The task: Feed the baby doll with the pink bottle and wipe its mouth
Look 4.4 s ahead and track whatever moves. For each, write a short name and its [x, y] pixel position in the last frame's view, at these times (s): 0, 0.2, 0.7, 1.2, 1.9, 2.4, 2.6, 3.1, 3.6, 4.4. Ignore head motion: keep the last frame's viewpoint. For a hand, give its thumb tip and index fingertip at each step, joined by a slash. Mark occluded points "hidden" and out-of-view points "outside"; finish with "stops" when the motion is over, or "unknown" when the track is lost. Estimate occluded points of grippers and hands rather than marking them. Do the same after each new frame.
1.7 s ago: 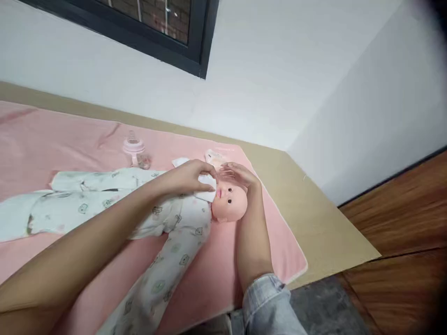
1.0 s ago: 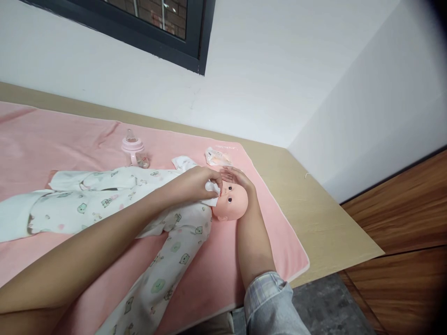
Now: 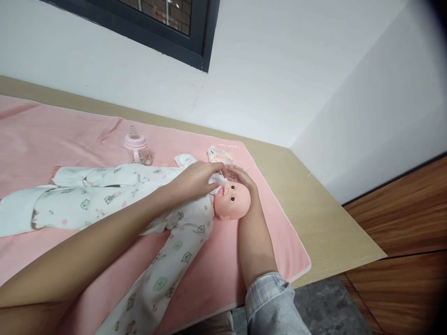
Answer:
white tissue: [217, 181] [218, 181] [218, 178] [219, 189] [219, 184] [214, 188] [214, 190] [212, 184] [216, 183] [218, 190]
left hand: [216, 183]/[225, 178] [218, 182]/[226, 179] [220, 179]/[225, 174] [225, 188]/[229, 188] [224, 182]/[227, 179] [219, 190]/[220, 191] [220, 191]/[221, 191] [216, 186]/[217, 186] [219, 183]/[221, 184] [226, 188]/[228, 189]

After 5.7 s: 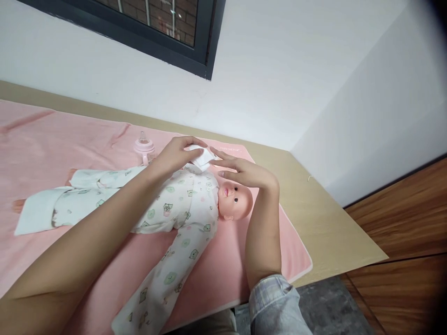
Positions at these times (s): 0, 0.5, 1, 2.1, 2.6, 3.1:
white tissue: [202, 157] [231, 149] [227, 155] stops
pink baby bottle: [145, 150] [145, 150] [145, 150] [144, 147] [173, 132] [212, 155]
clear bottle cap: hidden hidden hidden [245, 173] [254, 168] [238, 135]
left hand: [205, 152]/[207, 148] [182, 119]/[185, 127] [146, 103]/[152, 115] [148, 152]/[145, 139] [182, 140]/[173, 121] [214, 166]/[220, 145]
right hand: [219, 178]/[208, 170] [239, 150]/[234, 145] [231, 161]/[230, 152] [241, 170]/[246, 167] [246, 167]/[255, 162] [231, 142]/[241, 117]

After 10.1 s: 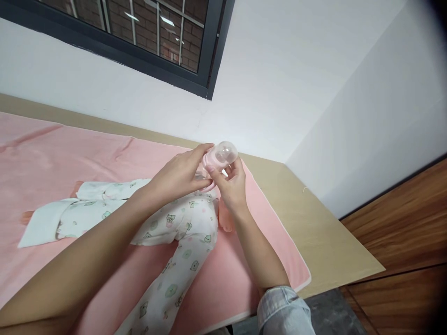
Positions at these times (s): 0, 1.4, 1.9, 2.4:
pink baby bottle: [212, 165] hidden hidden [146, 165]
clear bottle cap: [226, 153] [245, 187] [248, 186] [253, 181]
right hand: [210, 166]/[221, 151] [243, 191]/[251, 182] [244, 184]/[253, 180] [252, 179]/[253, 176]

